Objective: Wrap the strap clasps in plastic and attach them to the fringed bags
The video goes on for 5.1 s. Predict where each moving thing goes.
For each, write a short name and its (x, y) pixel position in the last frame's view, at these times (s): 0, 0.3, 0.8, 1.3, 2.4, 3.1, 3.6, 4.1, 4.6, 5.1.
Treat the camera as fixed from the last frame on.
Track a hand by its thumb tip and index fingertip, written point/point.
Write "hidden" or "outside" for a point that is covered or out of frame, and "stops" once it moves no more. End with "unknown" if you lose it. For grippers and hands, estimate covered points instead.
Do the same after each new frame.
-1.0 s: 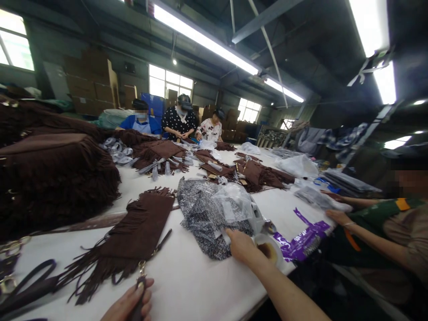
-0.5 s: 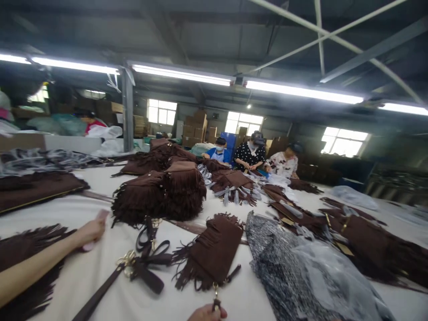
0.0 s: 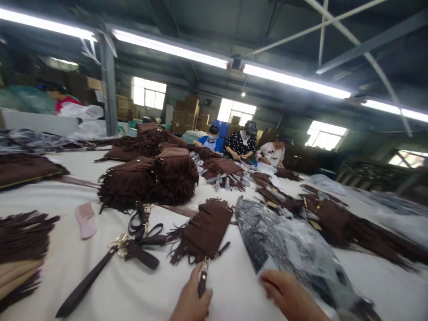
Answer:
dark brown wrist strap with gold clasp: (202, 284) outside (201, 319) (202, 302) (217, 298) (223, 315) (222, 320) (224, 313) (213, 294) (207, 290)
long clear plastic sleeve: (269, 268) (223, 295) (222, 298) (230, 312) (226, 315) outside (221, 315) (222, 307) (213, 292) (207, 287)
left hand: (212, 289)/(209, 268) (219, 291)/(221, 300) (220, 290)/(215, 301) (206, 301)/(209, 302) (222, 298)/(221, 300) (215, 265)/(215, 265) (213, 258)/(211, 265) (213, 262)/(213, 265) (210, 262)/(212, 266) (206, 259)/(207, 265)
right hand: (270, 292)/(267, 301) (225, 285)/(217, 273) (221, 276)/(228, 299) (233, 314)/outside outside (224, 311)/outside (217, 283)/(215, 293) unknown

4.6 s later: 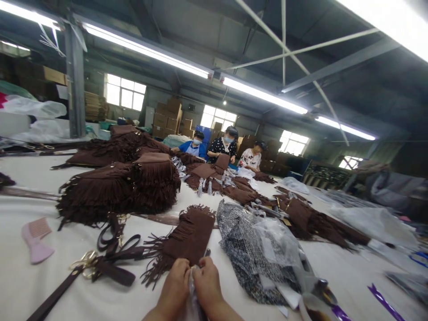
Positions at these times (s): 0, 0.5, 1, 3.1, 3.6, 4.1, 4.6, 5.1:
dark brown wrist strap with gold clasp: (193, 301) (187, 299) (187, 304) (191, 304) outside outside outside outside
long clear plastic sleeve: (193, 299) (187, 296) (187, 302) (191, 301) outside outside outside outside
left hand: (190, 269)/(192, 273) (186, 267)/(188, 273) (185, 265)/(187, 271) (195, 315)/(195, 291) outside unknown

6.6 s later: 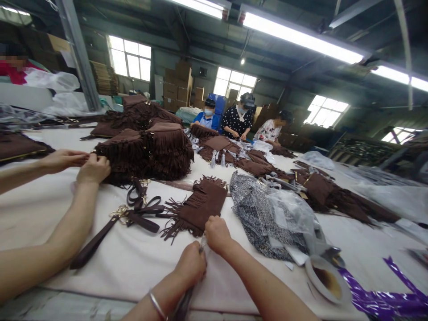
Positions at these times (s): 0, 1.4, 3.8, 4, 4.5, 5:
dark brown wrist strap with gold clasp: (190, 284) (199, 250) (200, 253) (203, 253) hidden hidden
long clear plastic sleeve: (190, 284) (200, 246) (205, 246) (207, 246) (202, 256) (202, 255)
left hand: (201, 251)/(203, 254) (202, 251)/(204, 257) (199, 250)/(201, 264) (200, 254)/(201, 264) (195, 265)/(199, 268) (198, 261)/(201, 266)
right hand: (207, 231)/(206, 232) (206, 246)/(199, 249) (310, 244)/(310, 250) (244, 249)/(245, 257) (206, 253)/(207, 256) (206, 256)/(208, 258)

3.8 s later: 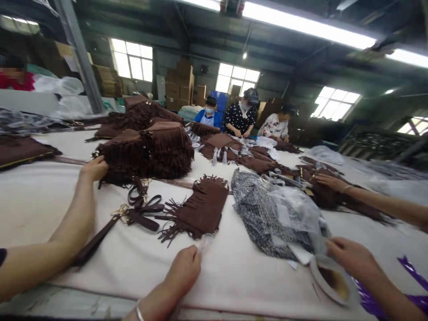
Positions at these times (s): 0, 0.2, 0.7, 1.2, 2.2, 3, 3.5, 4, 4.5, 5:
dark brown wrist strap with gold clasp: (198, 251) (201, 252) hidden hidden (199, 256) (194, 262) (185, 283) (179, 290) (179, 290) (194, 273)
long clear plastic sleeve: (203, 244) (205, 245) (200, 255) (200, 254) (200, 253) (197, 255) (188, 279) (179, 290) (179, 290) (196, 268)
left hand: (197, 249)/(199, 262) (198, 253)/(199, 263) (193, 263)/(197, 267) (196, 259)/(198, 265) (196, 261)/(197, 267) (195, 258)/(199, 260) (197, 255)/(199, 259) (195, 253)/(196, 260) (195, 253)/(196, 259) (198, 269)/(203, 254)
right hand: (312, 243)/(313, 250) (242, 248)/(243, 256) (204, 252)/(204, 255) (203, 255)/(205, 257) (203, 254)/(200, 253) (204, 258)/(199, 239) (204, 259)/(202, 239) (202, 263)/(201, 244) (210, 261)/(207, 253) (202, 258)/(201, 264)

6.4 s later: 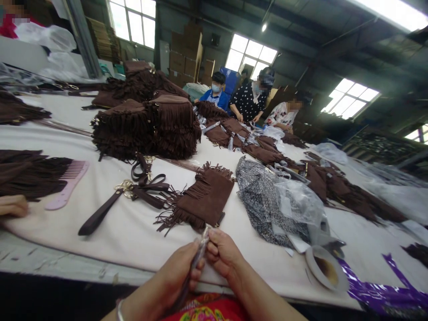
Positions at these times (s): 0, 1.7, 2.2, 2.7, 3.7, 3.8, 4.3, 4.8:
dark brown wrist strap with gold clasp: (193, 269) hidden hidden (212, 245) (201, 256) (201, 257) (197, 254) (199, 261)
long clear plastic sleeve: (194, 266) hidden hidden (214, 241) (202, 252) (202, 253) (200, 250) (204, 252)
right hand: (208, 231)/(209, 237) (348, 227)/(345, 230) (359, 229)/(356, 233) (335, 240)/(340, 248) (212, 245)/(209, 250) (210, 244)/(210, 251) (215, 248)/(211, 252) (214, 250)/(216, 246)

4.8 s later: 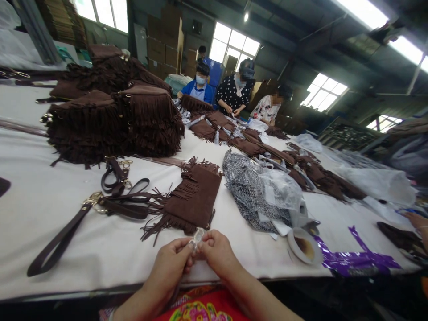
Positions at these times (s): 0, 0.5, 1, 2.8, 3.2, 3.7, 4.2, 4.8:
brown fringed bag: (194, 194) (194, 194) (194, 194) (195, 186) stops
dark brown wrist strap with gold clasp: (185, 259) (181, 269) (180, 267) hidden hidden hidden (145, 216) (145, 216)
long clear plastic sleeve: (190, 250) (183, 265) (180, 267) hidden hidden hidden (145, 216) (145, 216)
small clear plastic sleeve: hidden hidden hidden hidden hidden hidden (237, 207) (208, 217)
right hand: (200, 246)/(203, 241) (198, 247)/(198, 248) (197, 240)/(192, 243) (209, 227)/(205, 225) unknown

